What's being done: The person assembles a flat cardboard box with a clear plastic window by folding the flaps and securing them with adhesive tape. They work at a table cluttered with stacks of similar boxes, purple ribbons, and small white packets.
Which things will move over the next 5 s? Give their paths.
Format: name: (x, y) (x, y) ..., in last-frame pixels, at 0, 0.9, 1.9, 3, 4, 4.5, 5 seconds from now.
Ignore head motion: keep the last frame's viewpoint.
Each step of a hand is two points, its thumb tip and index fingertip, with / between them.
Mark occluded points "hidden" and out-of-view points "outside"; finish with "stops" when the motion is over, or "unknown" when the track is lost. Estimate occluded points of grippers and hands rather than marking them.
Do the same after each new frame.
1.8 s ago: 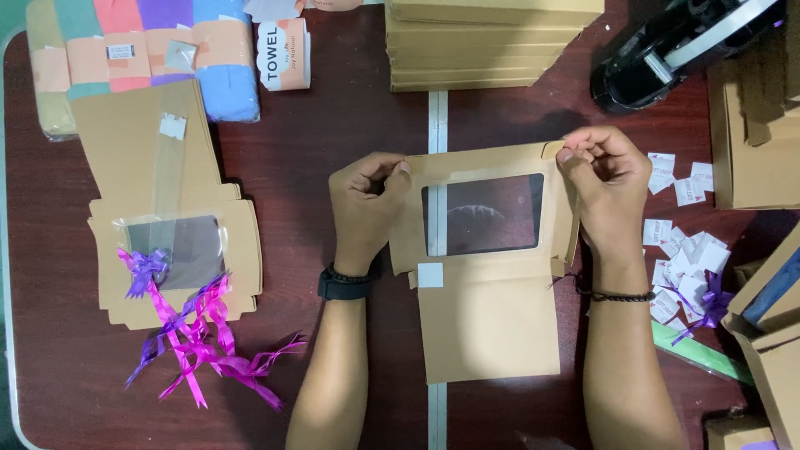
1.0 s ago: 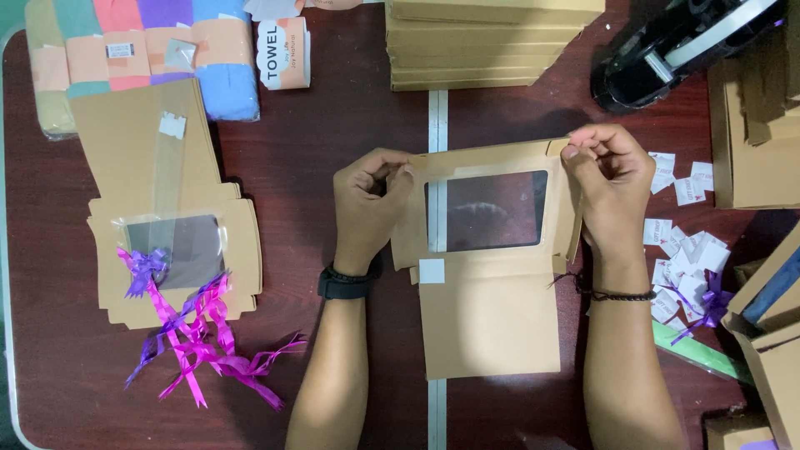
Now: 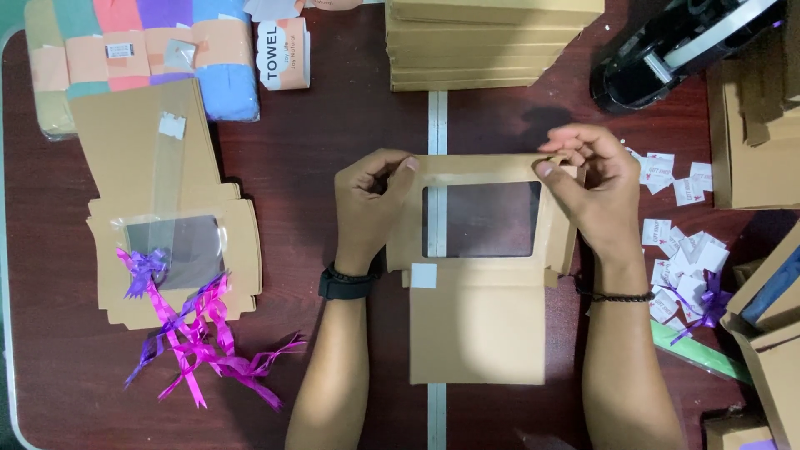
cardboard box with clear window: (479, 261) (485, 215) (497, 203) (451, 231) (465, 274) stops
small white square packet: (424, 275) (431, 193) (384, 178) (349, 160) stops
left hand: (408, 159)/(422, 162) (431, 183)/(418, 131) (391, 175)/(385, 132) (385, 191)/(395, 164) (401, 208)/(435, 158) (363, 204)/(424, 194) (377, 219)/(431, 204)
right hand: (537, 167)/(552, 133) (594, 137)/(606, 136) (619, 130)/(634, 129) (628, 168)/(555, 168) (556, 157)/(559, 160) (567, 152)/(565, 144) (573, 160)/(567, 174)

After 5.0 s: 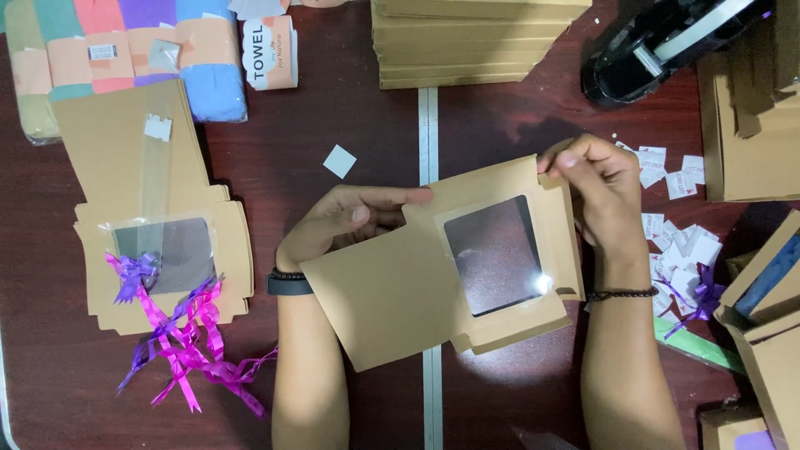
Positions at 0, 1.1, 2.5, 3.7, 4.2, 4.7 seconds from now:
cardboard box with clear window: (452, 271) (451, 276) (440, 245) (429, 250) stops
left hand: (365, 220)/(422, 203) (374, 219)/(427, 203) (356, 144)/(373, 133) (450, 176)/(446, 176) (453, 180)/(454, 187) (440, 174)/(442, 179)
right hand: (564, 156)/(559, 171) (525, 177)/(522, 162) (529, 159)/(536, 158) (518, 172)/(518, 157) (514, 167)/(515, 162) (510, 176)/(523, 141)

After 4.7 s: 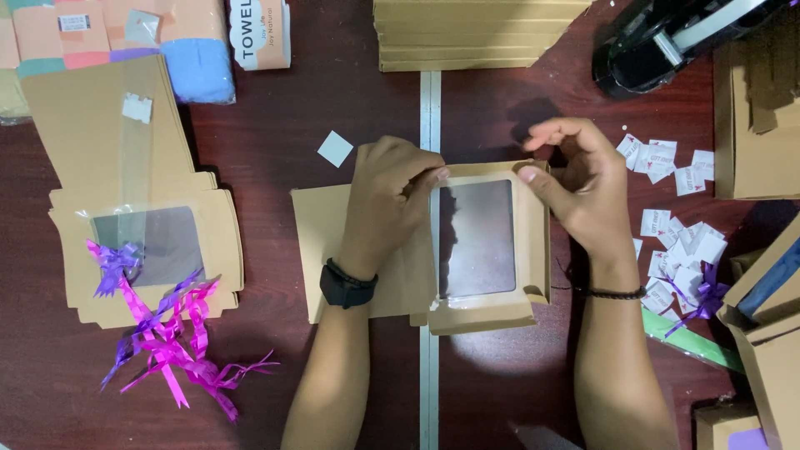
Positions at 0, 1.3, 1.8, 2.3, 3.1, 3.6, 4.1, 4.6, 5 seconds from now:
cardboard box with clear window: (432, 245) (419, 243) (410, 256) stops
left hand: (445, 166)/(446, 171) (432, 165)/(435, 162) (482, 182)/(489, 174) (477, 174)/(486, 182) (469, 173)/(486, 189) (470, 171)/(485, 189) (471, 174)/(485, 183) (471, 178)/(489, 166) (478, 177)/(491, 167)
right hand: (518, 169)/(533, 133) (514, 157)/(517, 152) (502, 175)/(505, 166) (505, 177)/(505, 175) (506, 176)/(507, 174) (506, 174)/(504, 174) (507, 169)/(500, 163) (505, 171)/(502, 161) (497, 187)/(499, 165)

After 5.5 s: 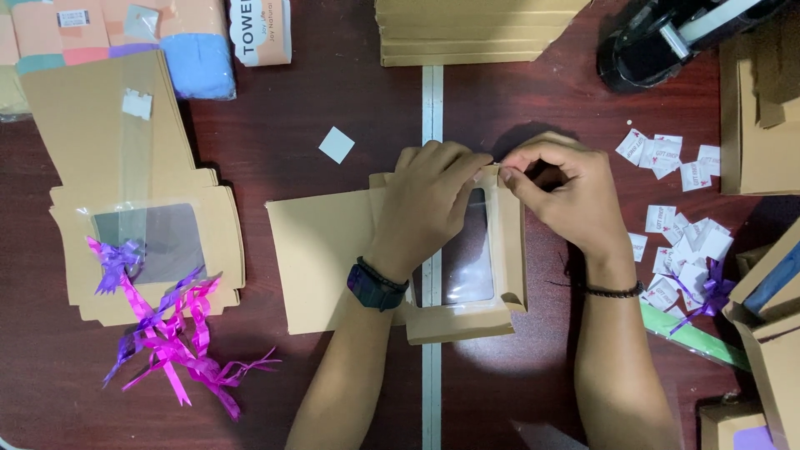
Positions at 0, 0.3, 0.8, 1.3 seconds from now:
left hand: (475, 172)/(492, 161) (474, 175)/(489, 174) (476, 177)/(495, 178) (475, 177)/(493, 180)
right hand: (509, 173)/(506, 162) (506, 177)/(505, 175) stops

